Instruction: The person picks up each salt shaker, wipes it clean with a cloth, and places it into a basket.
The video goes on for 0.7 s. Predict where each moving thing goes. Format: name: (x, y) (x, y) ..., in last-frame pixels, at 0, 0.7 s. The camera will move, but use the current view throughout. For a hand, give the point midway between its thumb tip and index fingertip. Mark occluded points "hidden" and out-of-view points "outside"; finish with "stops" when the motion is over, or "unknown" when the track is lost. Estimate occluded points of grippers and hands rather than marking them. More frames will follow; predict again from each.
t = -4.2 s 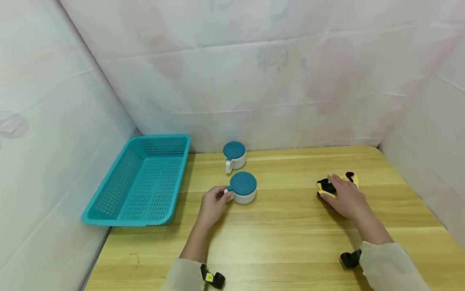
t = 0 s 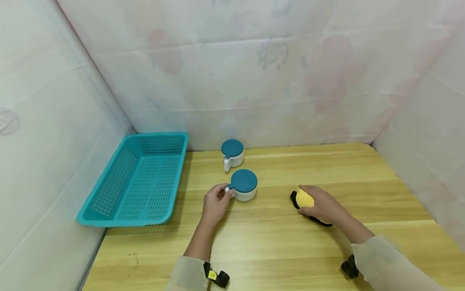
yellow cloth with black trim: (307, 204) (267, 206)
right hand: (307, 199) (269, 201)

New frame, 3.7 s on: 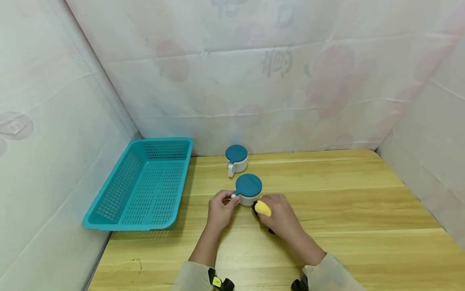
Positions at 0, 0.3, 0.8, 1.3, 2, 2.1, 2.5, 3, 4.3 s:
yellow cloth with black trim: (263, 212) (262, 212) (258, 214) (266, 209) (264, 213) (264, 213) (264, 214) (271, 208) (272, 206)
right hand: (266, 211) (264, 208) (261, 211) (268, 206) (266, 207) (267, 207) (267, 208) (273, 203) (281, 186)

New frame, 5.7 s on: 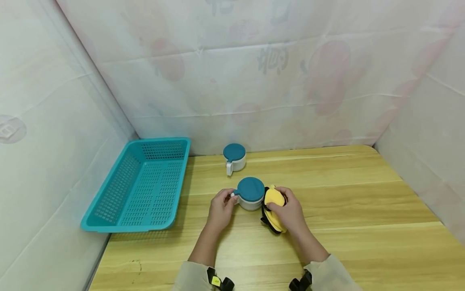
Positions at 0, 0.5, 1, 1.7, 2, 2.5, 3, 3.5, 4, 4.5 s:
white salt shaker with teal lid: (251, 193) (254, 198) (252, 198) (250, 198) (250, 199) (247, 199) stops
right hand: (279, 197) (280, 195) (275, 201) (277, 198) (275, 198) (271, 202) (275, 198) (272, 198) stops

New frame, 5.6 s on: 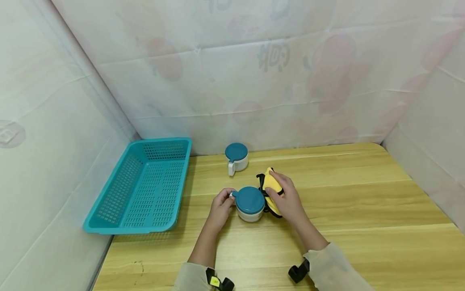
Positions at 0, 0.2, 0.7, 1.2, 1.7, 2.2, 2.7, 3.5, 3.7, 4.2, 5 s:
yellow cloth with black trim: (272, 192) (271, 194) (270, 198) (269, 199) (267, 198) (260, 193) (252, 186) (260, 190) (262, 190) (265, 187) (274, 191)
right hand: (275, 180) (275, 181) (274, 185) (271, 189) (269, 188) (262, 184) (253, 181) (261, 181) (265, 180) (268, 177) (278, 178)

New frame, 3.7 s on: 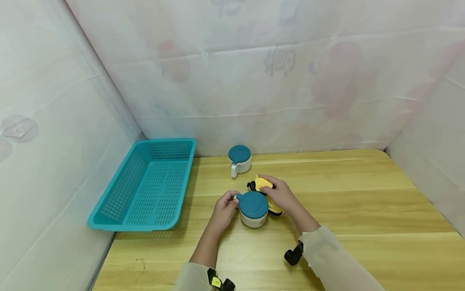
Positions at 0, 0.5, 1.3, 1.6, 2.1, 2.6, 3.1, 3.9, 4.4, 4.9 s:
white salt shaker with teal lid: (254, 209) (255, 206) (258, 202) (255, 199) (256, 199) (256, 199) (256, 198) stops
yellow cloth with black trim: (264, 192) (267, 190) (276, 194) (276, 195) (276, 195) (276, 195) (277, 196) (278, 204) (276, 208) (275, 211)
right hand: (267, 182) (270, 180) (280, 181) (281, 182) (280, 182) (280, 181) (280, 183) (281, 194) (280, 199) (278, 203)

